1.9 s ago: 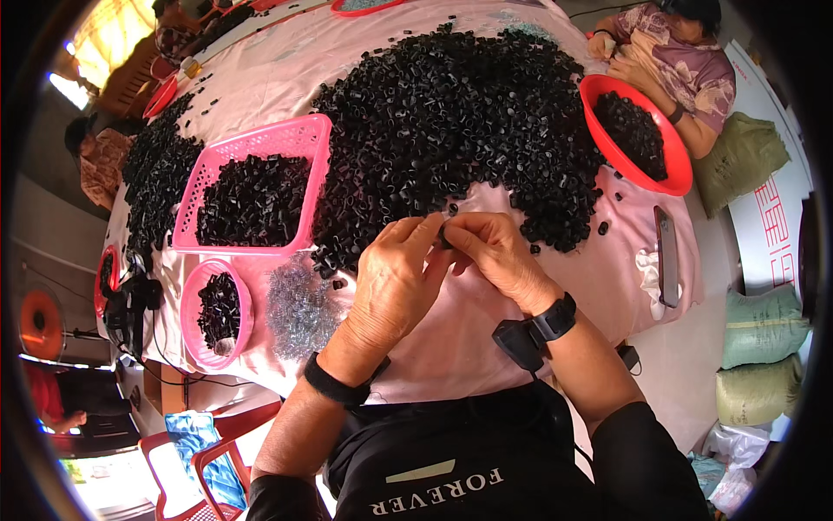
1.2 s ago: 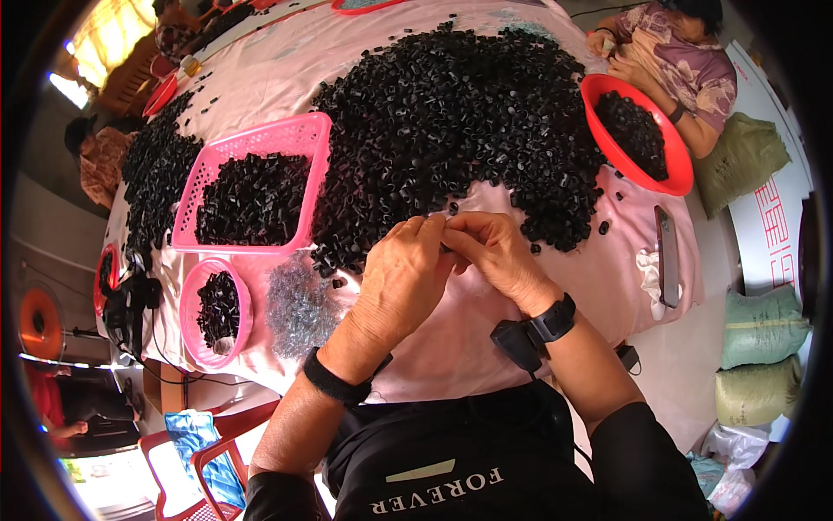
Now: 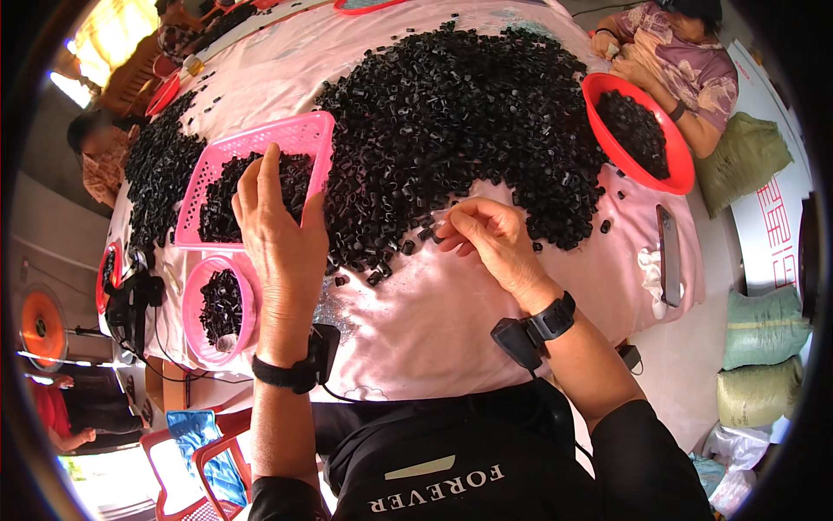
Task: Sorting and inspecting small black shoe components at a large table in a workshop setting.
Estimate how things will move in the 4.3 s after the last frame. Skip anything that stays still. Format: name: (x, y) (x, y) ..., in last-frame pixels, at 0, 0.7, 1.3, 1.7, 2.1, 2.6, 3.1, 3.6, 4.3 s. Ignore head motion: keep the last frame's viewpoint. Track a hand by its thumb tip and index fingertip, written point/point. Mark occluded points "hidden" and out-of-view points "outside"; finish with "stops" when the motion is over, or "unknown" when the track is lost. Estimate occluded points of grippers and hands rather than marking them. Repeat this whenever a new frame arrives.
small black plastic clip: hidden (409, 288) (409, 288) (409, 288) (409, 288) (409, 288) (409, 288) (422, 278) (432, 251)
left hand: (302, 189)/(282, 152) (360, 264)/(371, 257) (384, 270)/(390, 256) (347, 268)/(343, 254) (380, 246)/(376, 231) (366, 245)/(363, 242) (411, 239)/(414, 230) (397, 207)/(399, 200) (424, 224)/(424, 216)
right hand: (453, 212)/(445, 223) (442, 231)/(437, 230) (441, 236)/(436, 234) (440, 237)/(437, 236) (439, 238)/(433, 239) (439, 241)/(427, 239) (435, 265)/(427, 263) (432, 303)/(423, 297) (429, 268)/(421, 251)

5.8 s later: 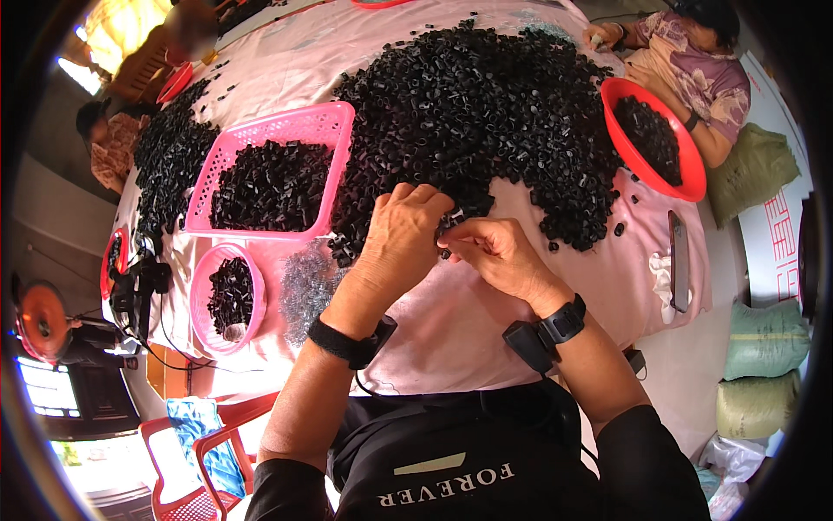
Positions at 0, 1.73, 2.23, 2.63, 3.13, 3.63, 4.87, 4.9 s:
small black plastic clip: hidden (436, 270) (445, 269) (456, 242) (453, 242) (451, 241) (461, 230) (461, 228)
left hand: (426, 229)/(447, 208) (378, 275)/(381, 270) (340, 294)/(342, 286) (357, 291)/(357, 284) (424, 247)/(431, 238) (440, 241)/(450, 229) (422, 274)/(424, 266) (422, 273)/(425, 265)
right hand: (450, 244)/(444, 241) (448, 274)/(435, 263) (452, 277)/(443, 267) (457, 250)/(447, 238) (453, 249)/(448, 229) (452, 250)/(444, 237) (457, 238)/(461, 224) (457, 238)/(461, 225)

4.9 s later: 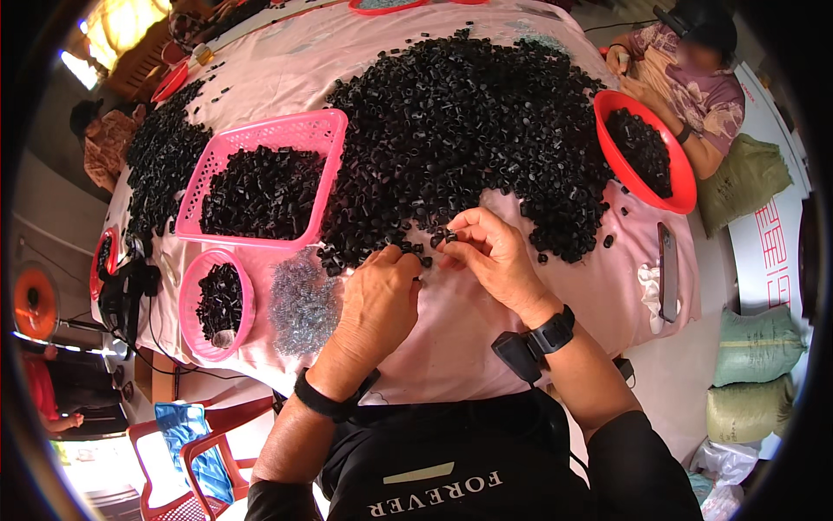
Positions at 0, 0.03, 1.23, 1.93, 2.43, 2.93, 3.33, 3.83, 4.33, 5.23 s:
left hand: (411, 279)/(414, 271) (411, 278)/(414, 271) (409, 280)/(412, 275) (434, 238)/(436, 226) (440, 231)/(443, 223) (455, 254)/(457, 213) (446, 246)/(449, 208) (456, 248)/(456, 228) (362, 227)/(366, 220) (410, 260)/(413, 247)
right hand: (446, 244)/(450, 231) (446, 244)/(450, 231) (443, 244)/(441, 236) (443, 246)/(435, 241) (451, 233)/(440, 236) (458, 229)/(446, 234) (456, 230)/(443, 238) (457, 230)/(445, 241) (465, 214)/(453, 221) (447, 241)/(442, 237)

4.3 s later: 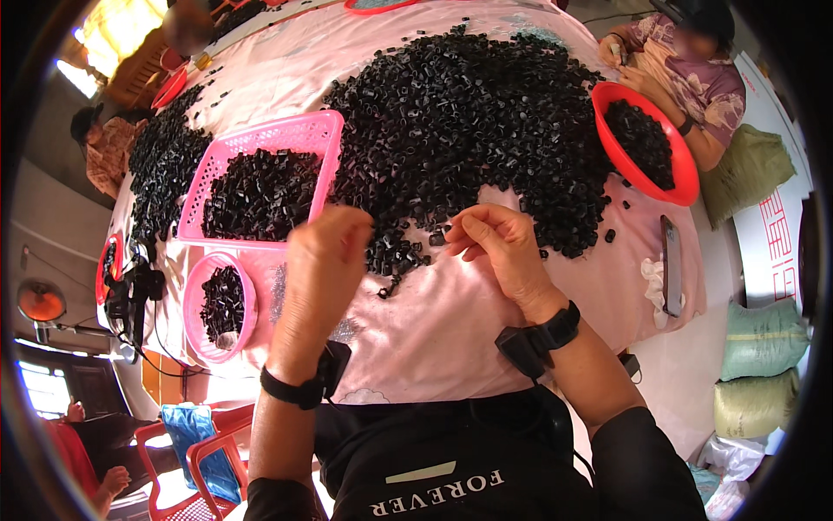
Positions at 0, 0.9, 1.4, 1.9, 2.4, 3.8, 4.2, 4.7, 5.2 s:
small black plastic clip: hidden (436, 240) (439, 246) (446, 237) (453, 231) (447, 237) (443, 240) (440, 245) (438, 250)
left hand: (361, 232)/(365, 225) (411, 264)/(414, 251) (430, 256)/(432, 243) (421, 281)/(430, 267) (395, 280)/(397, 271) (352, 311)/(349, 308) (356, 308)/(355, 307) (374, 291)/(379, 288) (427, 244)/(439, 234)
right hand: (465, 216)/(453, 224) (447, 244)/(442, 240) (442, 251)/(438, 241) (448, 239)/(443, 228) (449, 239)/(442, 223) (447, 245)/(439, 234) (442, 249)/(436, 240) (439, 254)/(434, 246) (438, 259)/(432, 251)

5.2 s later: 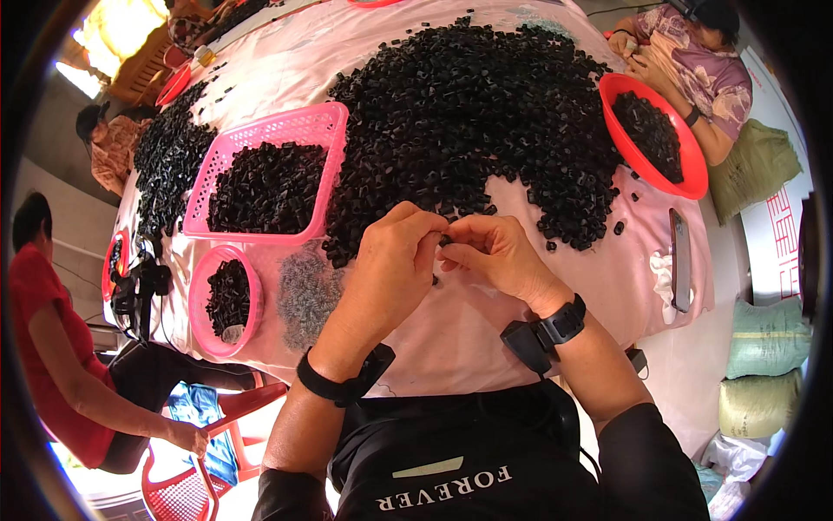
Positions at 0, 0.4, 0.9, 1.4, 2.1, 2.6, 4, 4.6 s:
left hand: (433, 235)/(445, 225) (431, 233)/(441, 225) (437, 235)/(434, 234) (443, 241)/(438, 243) (435, 291)/(434, 280) (436, 228)/(439, 219) (461, 250)/(458, 220) (335, 226)/(332, 218)
right hand: (444, 251)/(437, 242) (446, 246)/(438, 239) (444, 248)/(438, 243) (448, 246)/(443, 240) (448, 239)/(447, 234) (446, 246)/(440, 238) (458, 230)/(450, 242) (464, 218)/(452, 229)

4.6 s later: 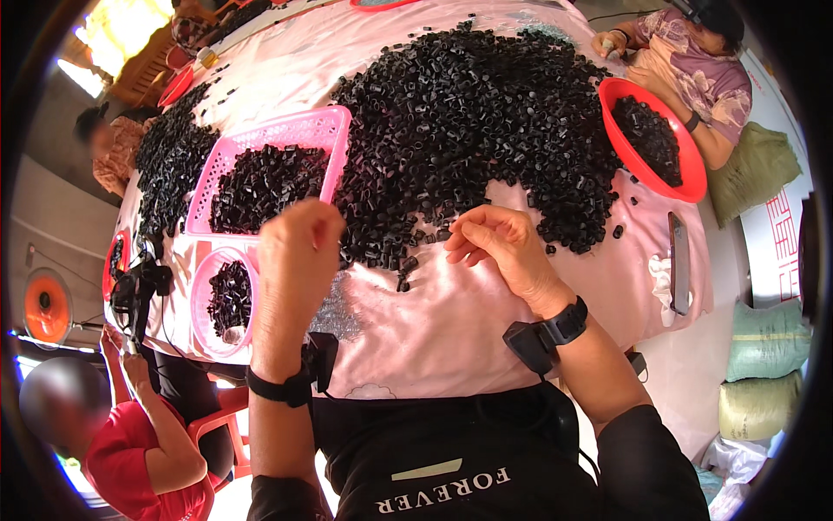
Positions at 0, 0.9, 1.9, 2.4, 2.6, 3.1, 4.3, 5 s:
small black plastic clip: hidden hidden (456, 226) (451, 228) (450, 230) (450, 234) (447, 241) (444, 243)
left hand: (336, 230)/(333, 222) (389, 246)/(396, 231) (347, 260)/(353, 254) (339, 282)/(346, 270) (355, 284)/(367, 272) (356, 279)/(361, 270) (374, 294)/(379, 287) (369, 293)/(373, 287)
right hand: (463, 222)/(452, 233) (457, 229)/(448, 236) (454, 231)/(450, 226) (454, 232)/(446, 221) (453, 233)/(445, 225) (451, 237)/(445, 229) (450, 246)/(440, 236) unknown

